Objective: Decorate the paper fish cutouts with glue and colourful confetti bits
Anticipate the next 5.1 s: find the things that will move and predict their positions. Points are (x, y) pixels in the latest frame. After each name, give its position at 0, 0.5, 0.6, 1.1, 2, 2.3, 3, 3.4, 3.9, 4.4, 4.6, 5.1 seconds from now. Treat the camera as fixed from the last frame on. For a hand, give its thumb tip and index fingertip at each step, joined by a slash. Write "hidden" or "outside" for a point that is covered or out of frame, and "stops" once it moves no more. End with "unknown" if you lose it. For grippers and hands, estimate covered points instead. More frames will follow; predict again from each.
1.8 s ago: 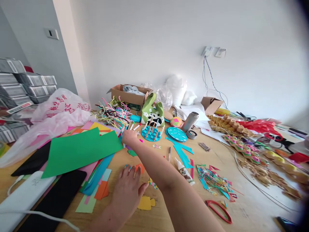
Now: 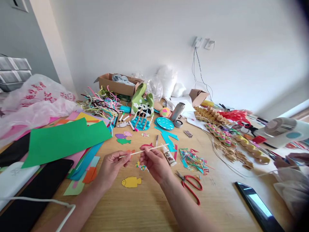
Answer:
thin wooden skewer: (144, 151) (152, 129) (145, 135) (140, 138) (152, 135) (163, 141) (164, 150) (171, 145) (164, 147) (165, 145) (155, 136) (139, 134)
left hand: (131, 155)/(131, 156) (132, 162)/(131, 168) (130, 161)/(128, 167) (130, 168)/(128, 160) stops
right hand: (147, 147)/(144, 149) (145, 130)/(145, 138) (140, 136)/(140, 143) (133, 142)/(133, 149) (149, 133)/(146, 140) (156, 138)/(151, 141) (158, 142)/(152, 139) (163, 145)/(156, 152) (158, 147)/(156, 156) (159, 144)/(156, 154) (147, 137)/(144, 148) (133, 135)/(131, 146)

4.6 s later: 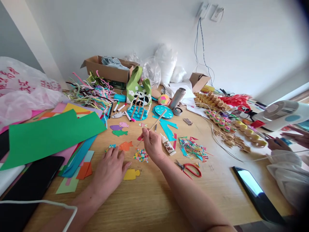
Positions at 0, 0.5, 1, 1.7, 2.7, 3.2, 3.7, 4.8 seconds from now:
thin wooden skewer: (153, 126) (135, 126) (130, 131) (128, 132) (127, 132) (128, 130) (129, 130) (160, 129)
right hand: (143, 128)/(141, 140) (127, 127)/(127, 138) (123, 133)/(123, 142) (121, 134)/(122, 142) (119, 136)/(123, 143) (119, 135)/(121, 142) (121, 132)/(123, 142) (151, 129)/(145, 142)

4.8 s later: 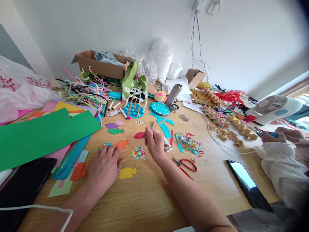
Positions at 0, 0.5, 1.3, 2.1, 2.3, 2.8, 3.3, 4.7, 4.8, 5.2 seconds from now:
thin wooden skewer: (156, 126) (163, 134) (159, 136) (158, 136) (157, 136) (158, 136) (158, 137) (160, 137) (159, 139) (152, 143)
left hand: (122, 158)/(120, 149) (122, 156)/(118, 146) (117, 154)/(116, 154) (118, 155)/(117, 153) (118, 155)/(117, 154) (113, 154)/(116, 157) (117, 153)/(117, 154) (120, 157)/(118, 158) stops
right hand: (147, 127)/(141, 139) (156, 131)/(150, 141) (153, 137)/(149, 147) (151, 138)/(148, 147) (150, 138)/(147, 147) (151, 138)/(148, 147) (151, 138)/(148, 147) (151, 137)/(150, 149) (149, 139)/(147, 151) (142, 146)/(143, 157)

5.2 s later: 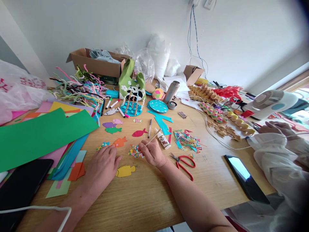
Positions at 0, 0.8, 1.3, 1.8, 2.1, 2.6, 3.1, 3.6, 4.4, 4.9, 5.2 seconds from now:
thin wooden skewer: (150, 141) (150, 140) (141, 128) (126, 125) (125, 126) (148, 129) (149, 130) (147, 133) (144, 135) (147, 133) (144, 133)
left hand: (118, 156)/(116, 156) (118, 156)/(116, 157) (118, 156)/(117, 156) (117, 157)/(118, 155) (118, 157)/(118, 154) (118, 157)/(118, 155) (118, 156)/(117, 156) (123, 160)/(132, 154) (129, 156)/(129, 156) (127, 156)/(131, 155) (124, 156)/(129, 153)
right hand: (139, 144)/(141, 154) (139, 143)/(140, 154) (129, 130)/(127, 143) (116, 127)/(117, 137) (116, 127)/(118, 137) (138, 130)/(135, 143) (140, 129)/(139, 142) (140, 130)/(139, 143) (139, 130)/(136, 144) (140, 131)/(137, 141) (135, 133)/(135, 142)

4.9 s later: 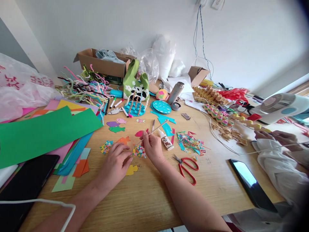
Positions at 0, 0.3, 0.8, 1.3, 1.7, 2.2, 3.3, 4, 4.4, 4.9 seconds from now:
thin wooden skewer: (151, 133) (147, 133) (147, 133) (144, 129) (133, 127) (136, 127) (155, 133) (158, 134) (156, 134) (158, 132)
left hand: (130, 155)/(133, 155) (127, 155)/(132, 153) (118, 153)/(127, 151) (117, 154)/(123, 149) (116, 155)/(121, 150) (116, 155)/(121, 149) (126, 159)/(134, 152) (125, 151)/(128, 151) (122, 148)/(123, 146) (111, 149)/(119, 145)
right hand: (143, 131)/(140, 141) (139, 133)/(138, 141) (138, 134)/(137, 141) (135, 128)/(132, 139) (123, 128)/(123, 138) (127, 127)/(126, 137) (145, 133)/(143, 142) (150, 135)/(151, 146) (146, 136)/(148, 146) (149, 132)/(147, 143)

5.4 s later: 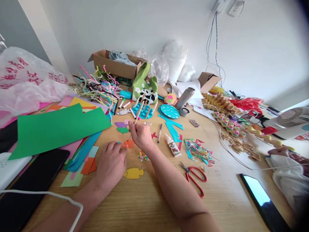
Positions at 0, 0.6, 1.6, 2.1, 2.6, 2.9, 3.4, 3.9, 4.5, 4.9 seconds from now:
thin wooden skewer: (136, 121) (134, 123) (132, 125) (131, 125) (132, 124) (136, 123) (153, 126) (154, 143) (158, 140) (151, 131)
left hand: (122, 154)/(127, 152) (121, 157)/(128, 150) (122, 158)/(127, 149) (120, 155)/(126, 146) (120, 153)/(125, 146) (120, 153)/(125, 146) (121, 154)/(126, 144) (122, 154)/(128, 146) (122, 154)/(128, 148) (121, 154)/(126, 149)
right hand: (128, 122)/(129, 132) (126, 127)/(128, 136) (125, 128)/(129, 138) (124, 128)/(128, 137) (124, 128)/(128, 136) (129, 123)/(130, 134) (144, 126)/(141, 138) (144, 144)/(145, 155) (147, 142)/(146, 153) (143, 131)/(140, 141)

